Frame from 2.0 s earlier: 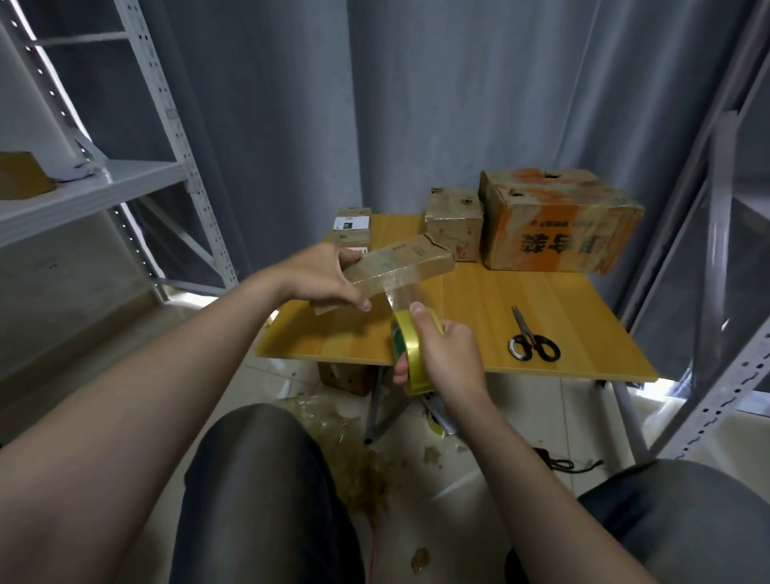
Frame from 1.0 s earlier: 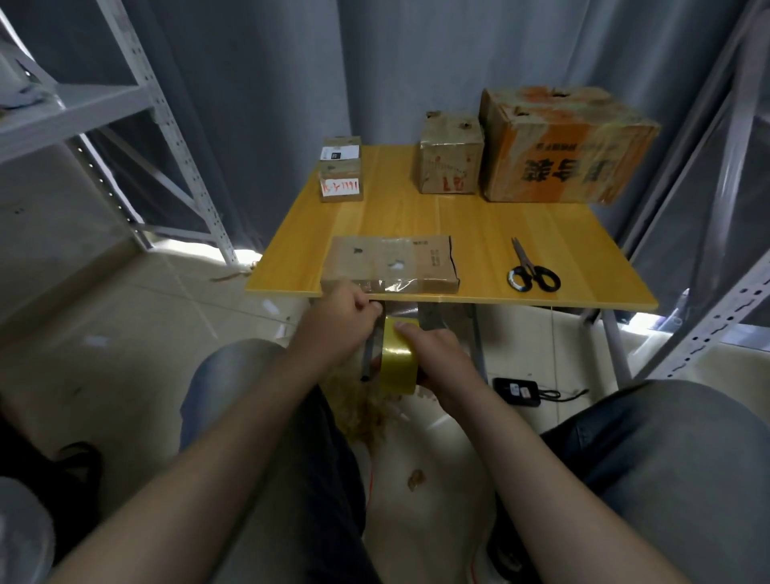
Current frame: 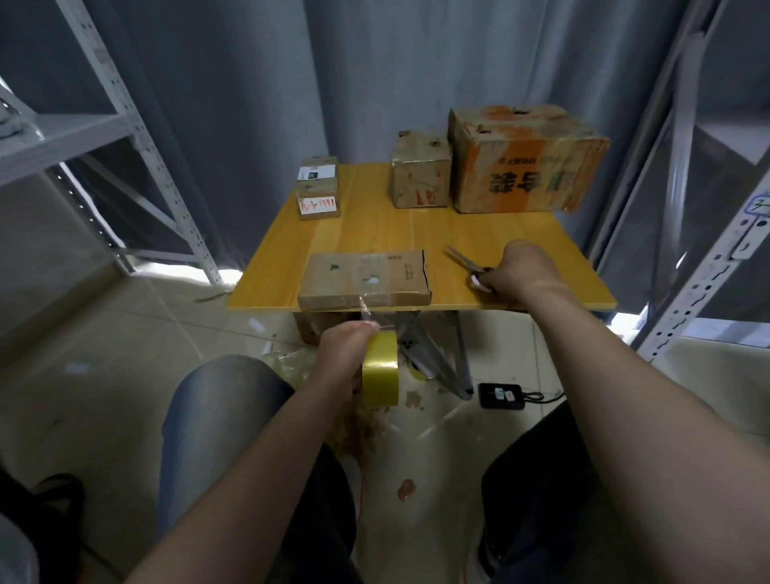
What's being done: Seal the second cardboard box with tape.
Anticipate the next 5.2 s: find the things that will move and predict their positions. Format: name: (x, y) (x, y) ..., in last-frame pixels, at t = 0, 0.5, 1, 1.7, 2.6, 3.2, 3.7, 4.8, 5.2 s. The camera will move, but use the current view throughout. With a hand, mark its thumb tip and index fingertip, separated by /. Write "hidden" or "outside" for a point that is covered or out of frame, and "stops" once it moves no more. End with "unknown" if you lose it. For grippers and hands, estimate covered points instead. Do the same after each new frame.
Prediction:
flat cardboard box: (366, 279) (366, 279) (366, 279) (366, 279) (366, 279) (366, 279) (366, 279) (379, 179) (418, 149)
roll of yellowish packing tape: (380, 367) (378, 369) (378, 373) (376, 378) (408, 346) (378, 277) (430, 225) (515, 233) (515, 233)
black-handled scissors: (476, 272) (456, 311) (419, 310) (419, 319) (481, 274) stops
left hand: (377, 322)/(380, 324) (374, 324)/(376, 329) (377, 324)/(380, 329) (377, 329)/(376, 335) (404, 289)/(417, 287) (346, 216)/(354, 214) (404, 183)/(412, 185) (396, 218)/(346, 174) (434, 197)/(372, 148)
right hand: (478, 279)/(501, 282) (463, 330)/(467, 330) (428, 329)/(435, 327) (430, 334)/(439, 330) (471, 256)/(489, 274) (368, 224)/(369, 219) (417, 207)/(464, 153) (455, 139)/(446, 159) (480, 121)/(468, 140)

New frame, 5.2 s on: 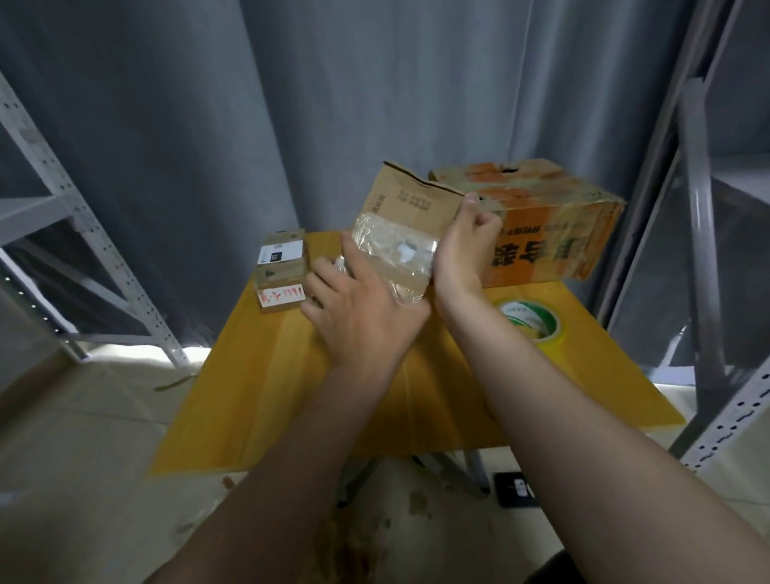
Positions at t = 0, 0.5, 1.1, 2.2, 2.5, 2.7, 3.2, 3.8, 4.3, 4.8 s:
flat cardboard box: (399, 241) (420, 263) (447, 270) (413, 284) (425, 293) (422, 292) (406, 275) (418, 274) (423, 270) (419, 286)
left hand: (425, 293)/(340, 238) (450, 307)/(370, 252) (456, 321)/(425, 280) (437, 312)/(397, 238) (421, 326)/(392, 247) (415, 327)/(380, 249) (426, 305)/(356, 245) (461, 326)/(378, 256) (447, 331)/(384, 247) (414, 306)/(384, 252)
right hand: (473, 197)/(461, 218) (494, 202)/(473, 211) (468, 206)/(464, 216) (424, 201)/(454, 187) (465, 209)/(467, 213) (478, 211)/(467, 206) (419, 216)/(428, 225) (448, 190)/(434, 231) (467, 194)/(445, 224) (425, 209)/(439, 224)

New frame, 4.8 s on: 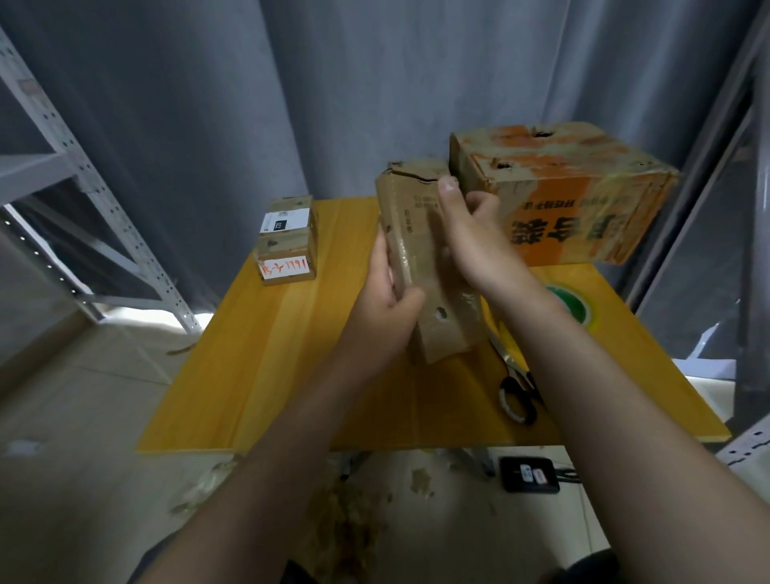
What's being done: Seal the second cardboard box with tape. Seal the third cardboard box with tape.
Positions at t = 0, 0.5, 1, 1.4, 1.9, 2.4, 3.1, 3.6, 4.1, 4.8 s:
flat cardboard box: (430, 265) (442, 255) (448, 263) (417, 258) (313, 219) (341, 244) (345, 230) stops
medium cardboard box with punctured top: (419, 167) (419, 167) (419, 167) (419, 167) (419, 167) (419, 167) (401, 208) (398, 224) (397, 320) (344, 381)
left hand: (424, 287)/(393, 224) (464, 307)/(442, 227) (420, 273)/(411, 223) (379, 256)/(383, 226) (246, 218)/(261, 220) (262, 244)/(271, 240) (316, 228)/(317, 217) (371, 220)/(369, 214) (388, 294)/(378, 308) (280, 276)/(289, 274)
right hand: (443, 174)/(458, 194) (456, 163)/(477, 177) (513, 164)/(465, 203) (479, 178)/(440, 220) (346, 245)/(341, 256) (347, 250)/(343, 263) (392, 204)/(404, 177) (397, 231)/(406, 224) (409, 278)/(425, 267) (387, 333)/(397, 298)

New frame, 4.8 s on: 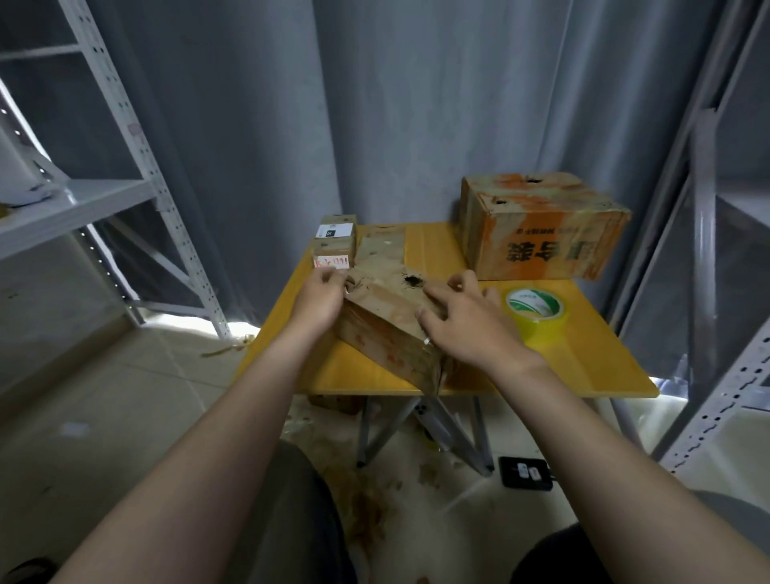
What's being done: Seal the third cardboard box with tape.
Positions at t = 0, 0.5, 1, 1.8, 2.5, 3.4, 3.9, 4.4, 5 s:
roll of yellowish packing tape: (534, 314) (534, 314) (534, 314) (534, 314) (534, 314) (534, 314) (534, 314) (523, 312) (410, 221)
medium cardboard box with punctured top: (395, 323) (394, 324) (397, 319) (393, 317) (378, 326) (371, 331) (370, 320) (377, 313) (371, 314)
left hand: (343, 267)/(346, 269) (331, 274)/(342, 272) (327, 296)/(322, 281) (359, 325)/(365, 275) (310, 296)/(319, 263) (362, 351)/(376, 277) (363, 331)/(363, 278) (369, 330)/(373, 274) (437, 253)/(432, 235)
right hand: (417, 305)/(423, 287) (413, 298)/(414, 282) (408, 298)/(426, 284) (400, 300)/(422, 280) (392, 294)/(415, 296) (392, 294)/(399, 277) (397, 282)/(407, 287) (505, 324)/(524, 332) (421, 226)/(425, 229)

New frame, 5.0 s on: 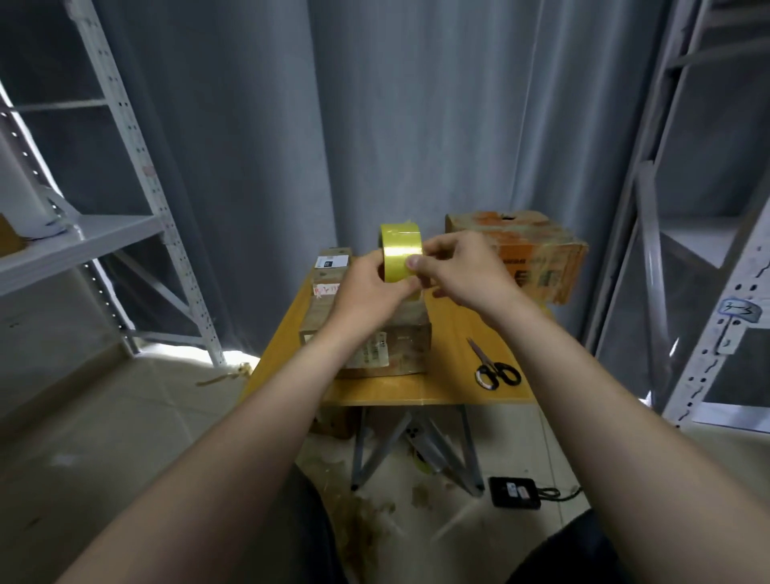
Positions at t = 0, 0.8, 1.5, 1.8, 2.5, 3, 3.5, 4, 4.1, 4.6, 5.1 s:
roll of yellowish packing tape: (401, 252) (385, 340) (362, 430) (360, 419) (364, 403) (364, 403) (366, 408) (368, 417) (367, 413) (368, 432) (367, 429)
left hand: (423, 278)/(419, 263) (393, 300)/(406, 321) (377, 367)/(376, 368) (368, 359)/(373, 378) (369, 349)/(373, 368) (374, 354)/(381, 369) (373, 361)/(382, 376) (375, 372)/(376, 384) (376, 367)/(377, 382) (374, 367)/(370, 388) (369, 384)/(373, 389)
right hand: (409, 255)/(412, 258) (392, 257)/(394, 262) (379, 245)/(382, 249) (366, 261)/(371, 262) (366, 275)/(373, 279) (369, 282)/(386, 275) (357, 291)/(362, 300) (340, 305)/(362, 288) (339, 304)/(364, 286) (341, 303)/(362, 287) (467, 318)/(471, 319)

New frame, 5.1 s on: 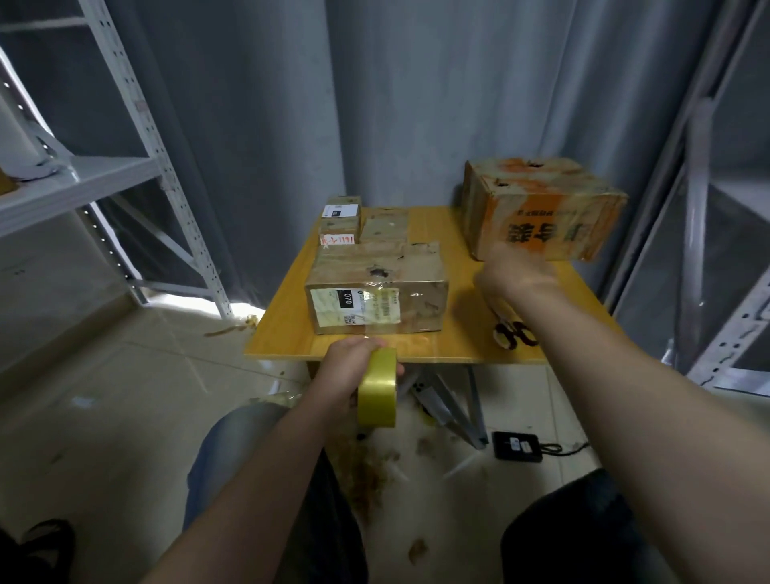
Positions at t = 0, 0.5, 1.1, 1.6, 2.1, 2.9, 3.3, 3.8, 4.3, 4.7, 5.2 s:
roll of yellowish packing tape: (378, 387) (385, 387) (379, 388) (378, 391) (381, 404) (411, 431) (412, 423) (416, 433) (402, 433) (391, 408) (378, 346)
black-handled scissors: (509, 328) (500, 323) (459, 324) (425, 323) (433, 340) (505, 324) (508, 323) (508, 323) (508, 323) hidden hidden
left hand: (380, 340)/(385, 345) (386, 341)/(389, 342) (382, 335)/(389, 345) (383, 341)/(391, 351) (391, 356)/(393, 363) (431, 382)/(431, 389) (437, 373)/(433, 385) (440, 384)/(440, 398) (428, 385)/(425, 394) (413, 367)/(415, 365) (381, 307)/(390, 297)
right hand: (489, 273)/(493, 275) (501, 321)/(524, 327) (462, 347)/(468, 336) (430, 341)/(437, 338) (441, 360)/(446, 352) (492, 300)/(519, 310) (329, 238)/(352, 239) (334, 306)/(346, 264) (332, 314)/(340, 268) (391, 235)/(391, 226) (382, 297)/(379, 287)

